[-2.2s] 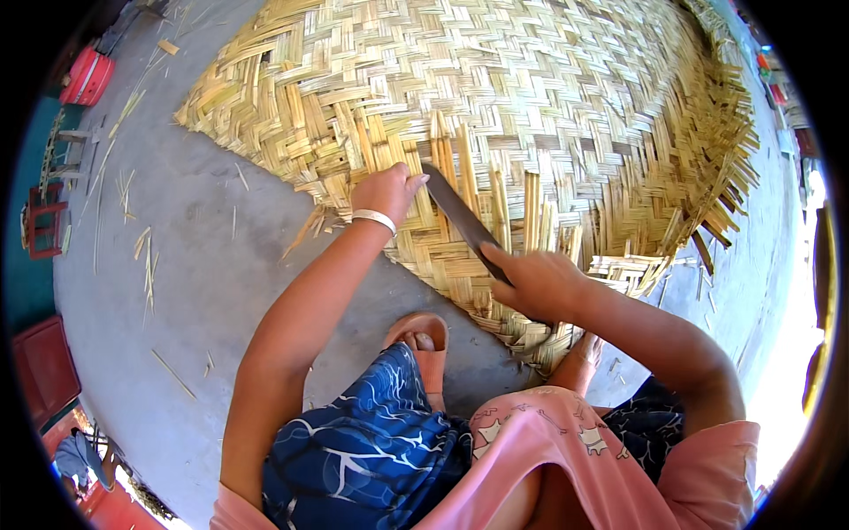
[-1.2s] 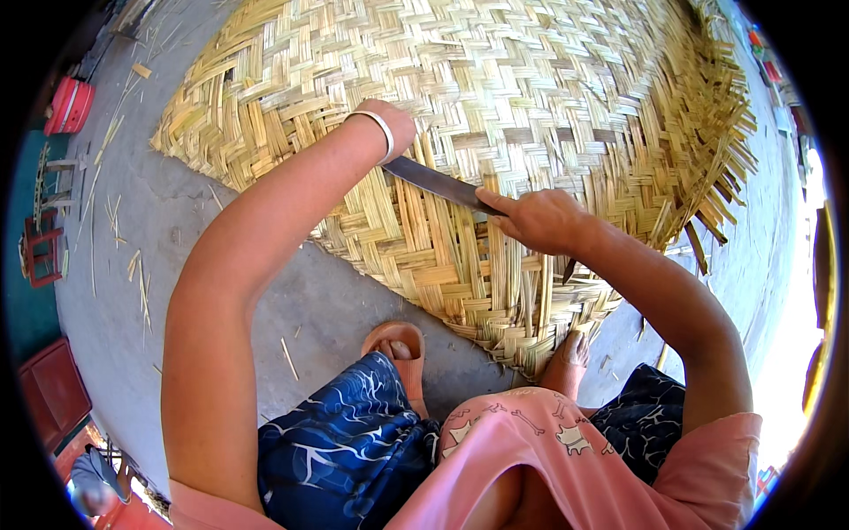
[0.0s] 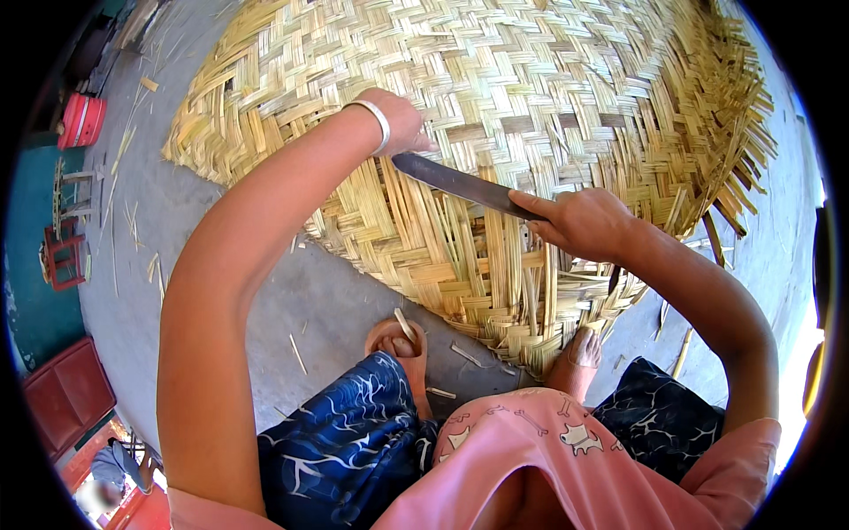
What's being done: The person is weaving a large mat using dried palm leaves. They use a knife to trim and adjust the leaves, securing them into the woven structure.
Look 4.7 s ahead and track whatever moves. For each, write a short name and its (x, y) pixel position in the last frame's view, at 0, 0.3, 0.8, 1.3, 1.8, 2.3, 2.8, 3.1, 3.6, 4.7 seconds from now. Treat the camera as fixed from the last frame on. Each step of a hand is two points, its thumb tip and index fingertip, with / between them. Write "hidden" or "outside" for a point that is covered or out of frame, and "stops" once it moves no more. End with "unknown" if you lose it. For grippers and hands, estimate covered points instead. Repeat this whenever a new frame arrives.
long dark-bladed knife: (494, 196) (494, 195) (491, 196) (495, 212) (453, 258) (444, 251) (441, 245) (438, 231) (439, 230) (468, 265)
left hand: (434, 145)/(388, 142) (400, 152)/(401, 150) (447, 157)/(426, 175) (381, 181)/(379, 183) (401, 204)/(399, 218) (396, 192)/(383, 211) (396, 189)/(381, 209) (414, 213)/(399, 225) (417, 211)/(382, 215) (413, 201)/(413, 217)
right hand: (538, 229)/(520, 195) (532, 222)/(517, 196) (520, 217)/(505, 193) (528, 267)/(501, 218) (472, 299)/(463, 266) (457, 294)/(452, 255) (452, 289)/(447, 250) (446, 267)/(438, 226) (447, 267)/(440, 227) (485, 310)/(475, 273)

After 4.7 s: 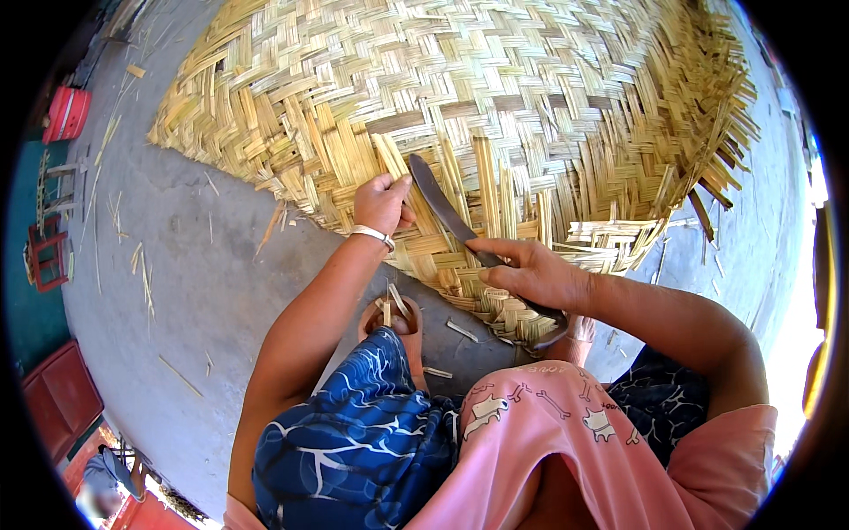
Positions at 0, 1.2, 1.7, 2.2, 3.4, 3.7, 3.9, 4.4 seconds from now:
long dark-bladed knife: (467, 236) (465, 225) (463, 219) (470, 221) (500, 252) (505, 259) (499, 253) (484, 245)
left hand: (408, 177)/(408, 193) (426, 182)/(424, 189) (423, 186)/(427, 201) (432, 193)/(403, 195) (441, 201)/(438, 211) (440, 204)/(436, 210) (437, 197)/(437, 203) (443, 195)/(440, 207)
right hand: (486, 278)/(472, 245) (475, 271)/(468, 228) (471, 263)/(466, 220) (481, 264)/(471, 223) (521, 289)/(509, 263) (525, 292)/(514, 266) (513, 293)/(505, 253) (491, 277)/(482, 233)

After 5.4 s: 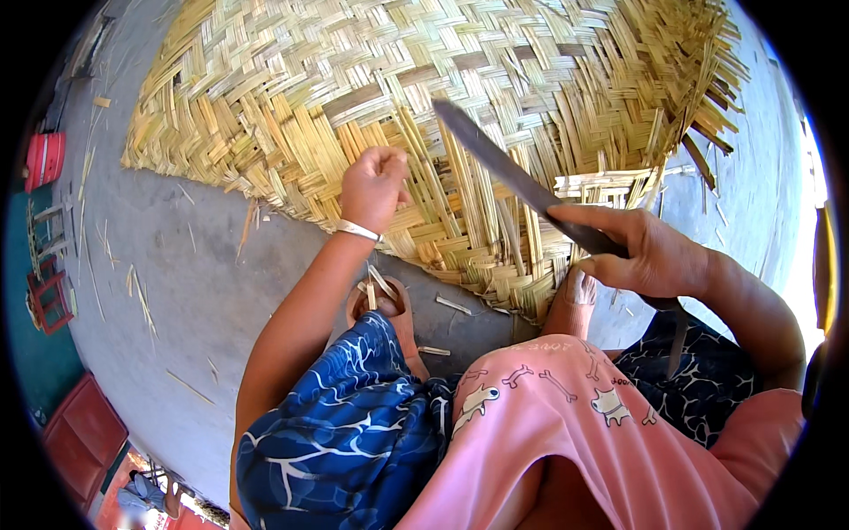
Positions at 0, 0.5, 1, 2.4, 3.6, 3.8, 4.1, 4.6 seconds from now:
long dark-bladed knife: (547, 203) (531, 224) (529, 228) (529, 223) (496, 223) (482, 220) (472, 216) (469, 212)
left hand: (410, 156)/(401, 166) (433, 205)/(419, 205) (435, 217)/(431, 220) (431, 197)/(419, 180) (430, 183)/(426, 199) (424, 168)/(425, 182) (432, 177)/(426, 192) (436, 172)/(430, 184)
right hand: (588, 271)/(555, 219) (570, 278)/(539, 227) (569, 284)/(537, 232) (563, 275)/(533, 229) (526, 265)/(507, 228) (501, 264)/(490, 225) (484, 260)/(475, 215) (484, 257)/(472, 211)

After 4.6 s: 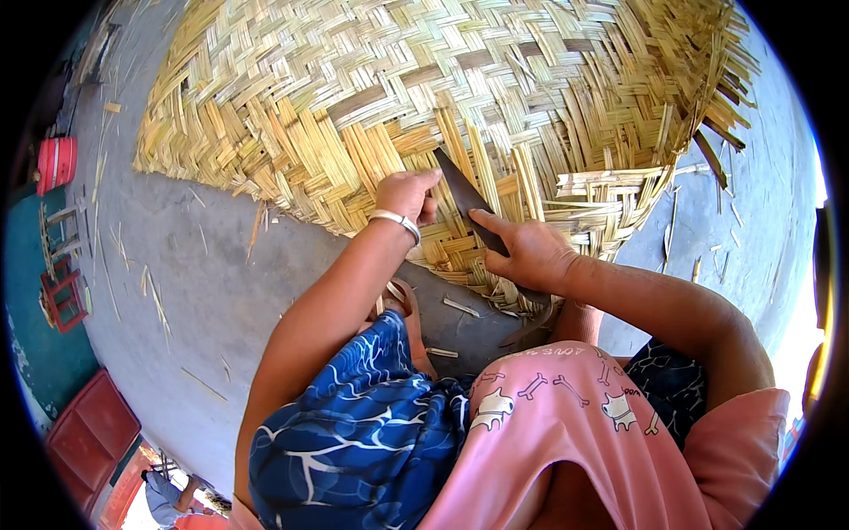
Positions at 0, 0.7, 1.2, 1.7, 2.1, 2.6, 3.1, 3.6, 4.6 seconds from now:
long dark-bladed knife: (476, 212) (475, 206) (477, 214) (477, 209) (472, 210) (538, 218) (557, 233) (524, 185) (554, 236)
left hand: (444, 172)/(438, 184) (442, 174)/(437, 194) (444, 178)/(439, 198) (447, 178)/(439, 200) (448, 179)/(440, 199) (450, 190)/(421, 203) (453, 136)/(455, 104) (424, 123)/(422, 124) (458, 182)/(453, 186)
right hand: (491, 258)/(480, 211) (486, 252)/(476, 206) (487, 268)/(480, 220) (486, 258)/(478, 213) (478, 258)/(471, 215) (579, 271)/(553, 228) (609, 265)/(580, 224) (558, 215)/(542, 187) (590, 278)/(555, 241)

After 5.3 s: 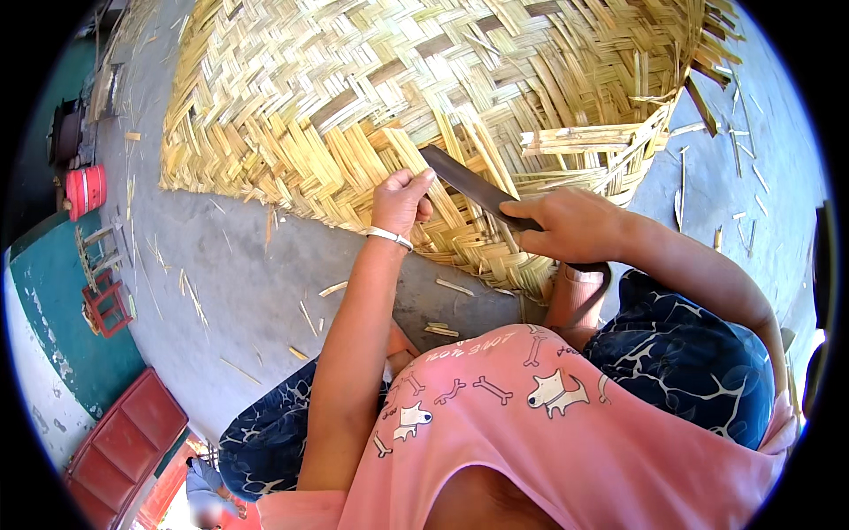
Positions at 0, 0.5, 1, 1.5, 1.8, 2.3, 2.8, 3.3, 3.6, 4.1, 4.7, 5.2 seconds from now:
long dark-bladed knife: (499, 203) (479, 193) (524, 202) (547, 189) (553, 187) (546, 185) (510, 240) (513, 219) (492, 201) (486, 194) (554, 187) (561, 195)
left hand: (432, 169)/(427, 182) (439, 177)/(433, 186) (437, 169)/(405, 187) (465, 149)/(462, 147) (476, 156)/(468, 158) (487, 184)/(482, 186) (454, 177)/(454, 189) (449, 176)/(449, 188) (458, 188)/(457, 196) (465, 187)/(444, 202) (466, 166)/(464, 166) (459, 167)/(489, 181)
right hand: (526, 239)/(512, 210) (494, 230)/(483, 193) (560, 245)/(535, 210) (575, 246)/(555, 196) (578, 245)/(561, 198) (573, 239)/(557, 194) (550, 278)/(520, 240) (539, 259)/(523, 223) (509, 238)/(496, 198) (508, 229)/(494, 194) (601, 249)/(570, 195) (590, 256)/(570, 203)

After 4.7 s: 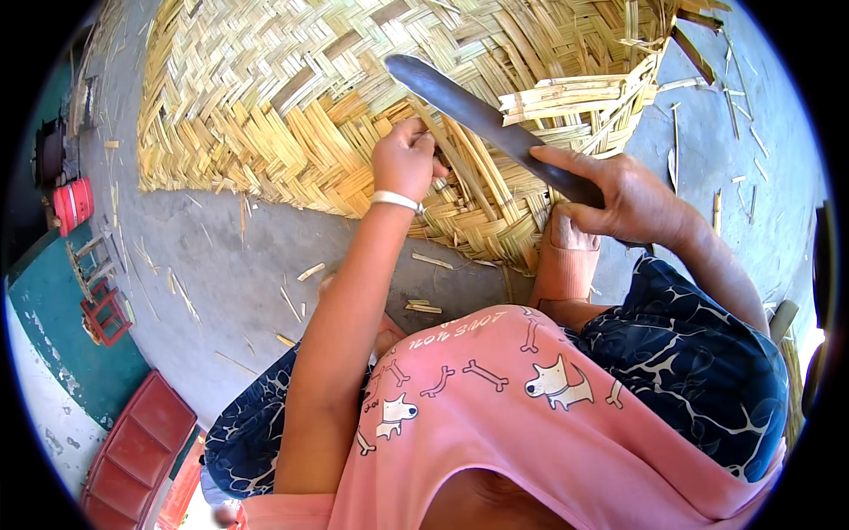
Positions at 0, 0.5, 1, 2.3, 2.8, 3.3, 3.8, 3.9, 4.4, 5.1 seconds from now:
long dark-bladed knife: (524, 146) (532, 154) (525, 156) (496, 208) (497, 184) (482, 173) (519, 172) (555, 170) (550, 191) (521, 243)
left hand: (430, 134)/(430, 134) (419, 134)/(457, 148) (460, 185)/(460, 167) (441, 157)/(440, 175) (434, 154)/(436, 172) (444, 148)/(442, 161) (452, 170)/(428, 180) (444, 163)/(424, 176) (460, 150)/(458, 142) (465, 154)/(458, 164)
right hand: (584, 210)/(543, 153) (571, 219)/(544, 161) (567, 222)/(534, 164) (538, 249)/(503, 218) (533, 228)/(513, 190) (508, 213)/(488, 173) (563, 210)/(530, 175) (611, 210)/(571, 174) (606, 243)/(561, 202) (594, 299)/(537, 256)

